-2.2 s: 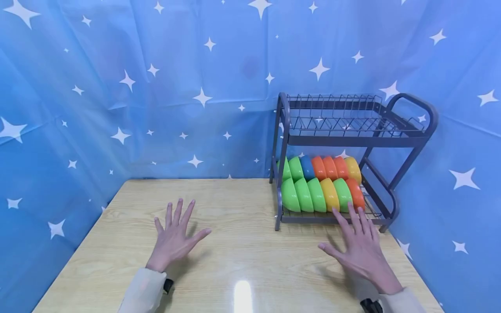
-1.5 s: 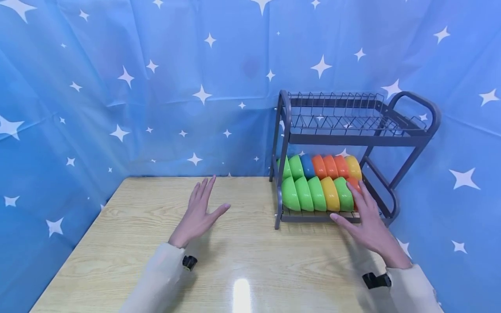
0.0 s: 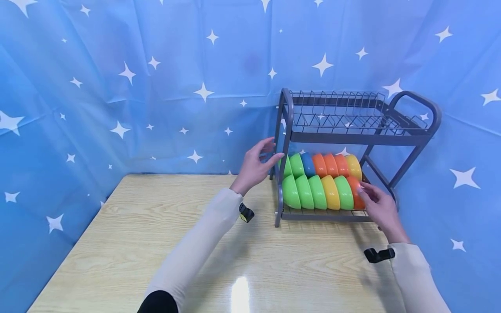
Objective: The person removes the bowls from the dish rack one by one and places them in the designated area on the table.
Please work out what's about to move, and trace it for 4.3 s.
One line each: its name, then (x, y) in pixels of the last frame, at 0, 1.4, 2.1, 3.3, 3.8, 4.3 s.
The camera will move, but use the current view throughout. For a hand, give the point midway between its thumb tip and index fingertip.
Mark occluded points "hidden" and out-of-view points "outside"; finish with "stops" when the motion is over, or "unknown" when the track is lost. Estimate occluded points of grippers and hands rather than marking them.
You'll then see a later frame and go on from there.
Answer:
orange plastic bowl: (356, 192) (358, 193) (359, 190) (357, 175) (339, 178) (327, 185)
left hand: (285, 146) (295, 151) stops
right hand: (367, 186) (369, 189) (374, 185) (375, 175) (358, 182) (346, 191)

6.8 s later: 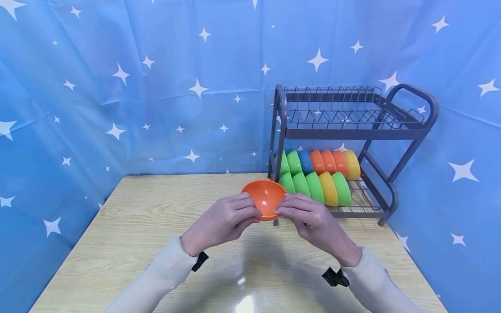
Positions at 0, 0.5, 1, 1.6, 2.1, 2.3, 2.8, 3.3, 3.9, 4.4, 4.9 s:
orange plastic bowl: (265, 199) (251, 187) (231, 174) (211, 171) (194, 168) (189, 169) (188, 175) (187, 177) (187, 177) stops
left hand: (266, 221) (253, 208) (236, 192) (218, 186) (203, 180) (199, 181) (197, 188) (196, 190) (198, 186) (207, 172) (229, 167)
right hand: (285, 214) (283, 194) (293, 164) (286, 147) stops

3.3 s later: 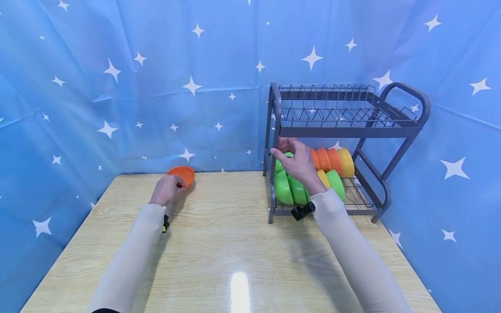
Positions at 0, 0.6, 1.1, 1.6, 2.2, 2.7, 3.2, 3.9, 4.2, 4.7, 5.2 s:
left hand: (191, 189) (193, 185) (202, 171) (224, 165) (245, 158) (258, 151) (277, 146) (287, 145) stops
right hand: (281, 146) (281, 146) (281, 146) (281, 146) (283, 148) (303, 159) (326, 169) (345, 182) (346, 186) (349, 184) (356, 179)

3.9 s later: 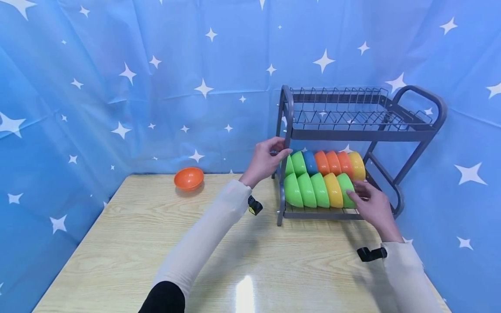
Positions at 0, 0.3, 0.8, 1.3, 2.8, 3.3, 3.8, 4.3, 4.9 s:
green plastic bowl: (346, 190) (347, 190) (348, 189) (350, 184) (319, 174) (307, 181) (302, 182) (292, 185) (279, 190)
left hand: (297, 148) (297, 149) (297, 149) (296, 149) (297, 149) (296, 149) (287, 150) (288, 181) (280, 213)
right hand: (357, 185) (357, 189) (360, 188) (368, 183) (337, 185) (323, 194) (317, 198) (309, 200) (297, 206)

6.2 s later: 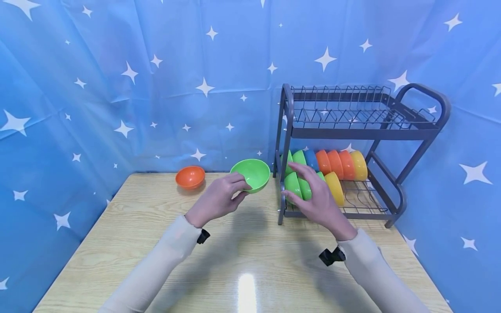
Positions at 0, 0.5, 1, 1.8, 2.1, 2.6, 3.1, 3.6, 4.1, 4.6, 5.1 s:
green plastic bowl: (250, 175) (234, 169) (225, 168) (223, 175) stops
left hand: (254, 194) (240, 186) (233, 182) (231, 186) (230, 189) (232, 187) (236, 179) (251, 170) (266, 162) (281, 155) (295, 148)
right hand: (292, 178) (295, 160) (292, 147) (293, 144) (293, 145) (293, 145) (292, 146) (293, 145) (294, 150) (311, 159) (335, 169)

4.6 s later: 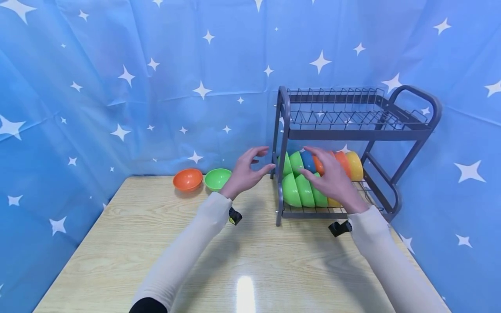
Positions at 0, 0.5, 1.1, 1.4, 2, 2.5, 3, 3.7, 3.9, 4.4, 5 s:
yellow plastic bowl: (333, 202) (333, 202) (333, 202) (333, 189) (332, 190) (333, 188) (336, 180) (330, 170) (325, 169) (315, 172) (305, 177)
left hand: (279, 157) (292, 149) (293, 144) (293, 145) (293, 146) (293, 147) (293, 146) (293, 146) (293, 146) (293, 146) (289, 149)
right hand: (308, 160) (332, 170) (342, 184) (342, 188) (343, 188) (348, 184) (353, 178) (347, 173) (343, 175) (330, 185) (320, 194)

